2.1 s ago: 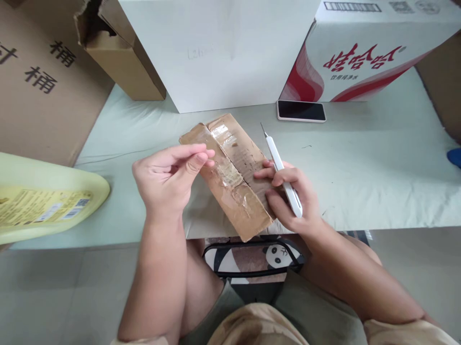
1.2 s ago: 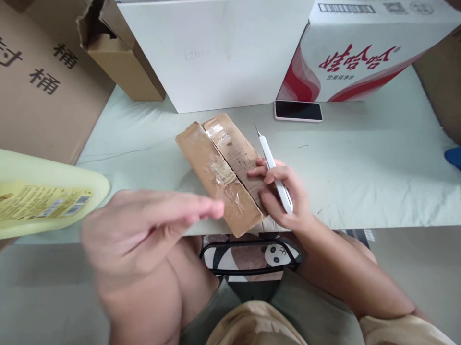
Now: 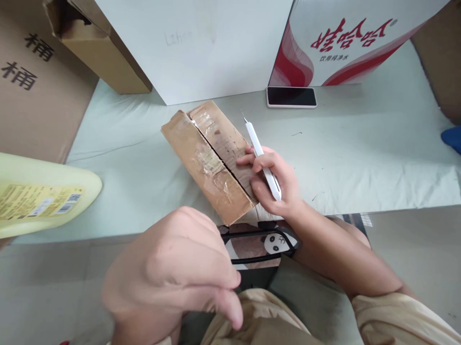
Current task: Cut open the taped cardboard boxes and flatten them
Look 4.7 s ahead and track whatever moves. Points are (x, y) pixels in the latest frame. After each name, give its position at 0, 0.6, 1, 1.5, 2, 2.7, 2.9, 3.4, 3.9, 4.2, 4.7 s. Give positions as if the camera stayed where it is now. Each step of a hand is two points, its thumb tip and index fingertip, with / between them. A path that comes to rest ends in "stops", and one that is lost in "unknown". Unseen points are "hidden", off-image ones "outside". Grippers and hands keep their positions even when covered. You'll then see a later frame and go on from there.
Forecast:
small brown cardboard box: (212, 160) (212, 157) (213, 154) (180, 129) (213, 133) (209, 124) (210, 127) (215, 131) (227, 127) (222, 124) (230, 135)
white utility knife: (262, 160) (262, 160) (263, 159) (281, 149) (260, 141) (260, 141) (260, 141) (260, 141) hidden hidden hidden
left hand: (251, 321)/(252, 306) (211, 204)/(229, 181) (243, 204)/(246, 158) (137, 145)/(124, 133) (181, 151)/(176, 145) (175, 146)/(183, 138) (177, 148)/(185, 140) (174, 145)/(187, 140) (187, 137)/(200, 130) (172, 135)/(193, 124) (177, 146)/(197, 140)
right hand: (255, 183)/(252, 178) (255, 184)/(254, 180) (254, 183)/(254, 178) (260, 171)/(268, 157) (250, 180)/(246, 162) (251, 177)/(257, 144) (254, 171)/(256, 162) (260, 173)/(254, 159) (276, 158)/(269, 160) (272, 155)/(262, 149) (285, 149)/(275, 138)

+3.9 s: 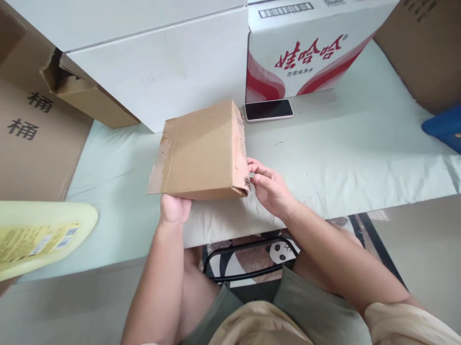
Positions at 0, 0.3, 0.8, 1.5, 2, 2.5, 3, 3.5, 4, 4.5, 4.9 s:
small brown cardboard box: (202, 153) (198, 151) (208, 159) (183, 155) (172, 159) (177, 159) (176, 159) (176, 154) (186, 157) (205, 170) (204, 168)
white utility knife: hidden hidden hidden (253, 163) (250, 156) (243, 165) (241, 171) (241, 173) (270, 162) (267, 161) (266, 159)
left hand: (165, 168)/(181, 158) (149, 169)/(170, 156) (156, 178)/(176, 168) (127, 179)/(156, 162) (125, 178)/(141, 155) (128, 179)/(145, 156) (130, 180)/(145, 157) (124, 178)/(134, 151) (130, 179)/(155, 166) (161, 174)/(172, 168) (157, 172)/(175, 163)
right hand: (249, 177)/(248, 177) (248, 173)/(242, 166) (258, 167)/(253, 154) (257, 170)/(254, 163) (248, 162)/(245, 165) (248, 172)/(239, 166) (249, 177)/(238, 174) (251, 180)/(241, 178) (256, 174)/(264, 178) (253, 172)/(240, 164) (253, 170)/(242, 160)

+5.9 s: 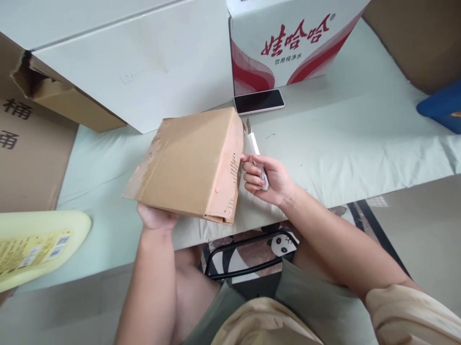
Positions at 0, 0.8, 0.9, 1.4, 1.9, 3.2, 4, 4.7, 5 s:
small brown cardboard box: (189, 165) (179, 167) (179, 167) (181, 164) (182, 165) (184, 166) (184, 168) (189, 170) (186, 167)
white utility knife: (255, 151) (244, 150) (245, 151) (243, 155) stops
left hand: (136, 175)/(157, 161) (116, 175)/(140, 155) (112, 176)/(135, 154) (137, 188)/(145, 164) (138, 181)/(154, 176) (136, 178)/(152, 170) (139, 178)/(152, 169) (146, 177)/(158, 171) (145, 176)/(152, 169)
right hand: (245, 155)/(244, 160) (246, 159)/(235, 158) (248, 160)/(236, 159) (247, 163)/(239, 168) (250, 163)/(239, 162) (249, 164)/(235, 158) (250, 164)/(236, 159) (249, 166)/(236, 164) (249, 164)/(236, 159)

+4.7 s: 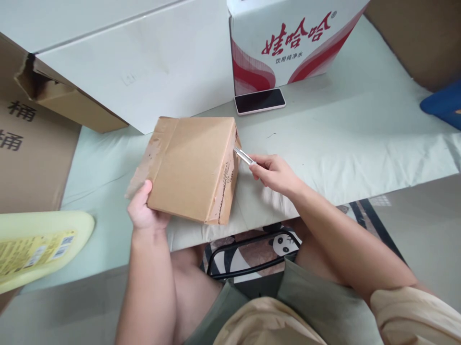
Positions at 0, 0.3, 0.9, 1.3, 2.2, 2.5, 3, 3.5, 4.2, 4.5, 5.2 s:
small brown cardboard box: (189, 170) (186, 167) (186, 168) (187, 167) (187, 171) (188, 172) (187, 173) (197, 180) (194, 179) (196, 179) (198, 183)
white utility knife: (246, 158) (246, 156) (244, 163) (241, 169) (240, 180) (238, 183) (266, 172) (274, 165) (269, 169) (268, 169) (273, 165)
right hand: (249, 166)/(237, 164) (250, 164)/(237, 158) (247, 175)/(236, 175) (239, 181)/(232, 182) (236, 195)/(235, 193) (234, 199)/(231, 195) (250, 177)/(260, 180) (253, 158)/(257, 168) (245, 165)/(252, 171) (244, 164)/(252, 171) (255, 156)/(257, 167)

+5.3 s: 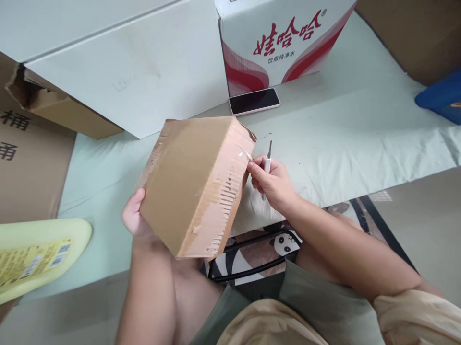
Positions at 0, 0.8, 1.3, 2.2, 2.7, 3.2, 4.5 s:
small brown cardboard box: (196, 185) (192, 182) (200, 183) (201, 182) (199, 189) (203, 190) (204, 190)
white utility knife: (267, 167) (268, 165) (284, 157) (276, 154) (283, 154) (286, 158) (291, 160)
left hand: (141, 188)/(163, 177) (138, 189)/(156, 175) (149, 188)/(163, 176) (149, 191)/(160, 181) (144, 192)/(157, 180) (149, 188)/(163, 178) (151, 187)/(165, 180)
right hand: (242, 161)/(252, 171) (251, 148)/(258, 167) (257, 158)/(267, 157) (260, 160)/(263, 160) (262, 152)/(260, 150) (264, 161)/(259, 145) (271, 153)/(261, 151)

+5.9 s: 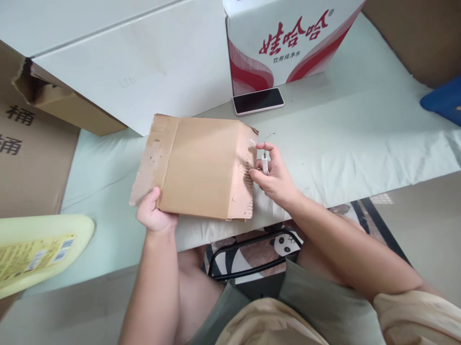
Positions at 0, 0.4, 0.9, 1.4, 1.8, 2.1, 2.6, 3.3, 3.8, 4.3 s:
small brown cardboard box: (198, 168) (184, 161) (189, 166) (192, 169) stops
white utility knife: (265, 163) (257, 161) (256, 172) (255, 178) (254, 178) (252, 180) (251, 178) (251, 179) (259, 179) (260, 178)
left hand: (156, 186)/(160, 175) (144, 188)/(152, 173) (147, 190)/(154, 175) (148, 189)/(155, 172) (149, 190)/(154, 174) stops
right hand: (248, 171)/(254, 150) (256, 157)/(251, 174) (250, 162)/(247, 180) (250, 169)/(258, 188) (251, 173)/(261, 190) (248, 175)/(259, 188) (247, 174)/(260, 188) (244, 174)/(260, 186) (247, 169)/(258, 182) (248, 167)/(260, 181)

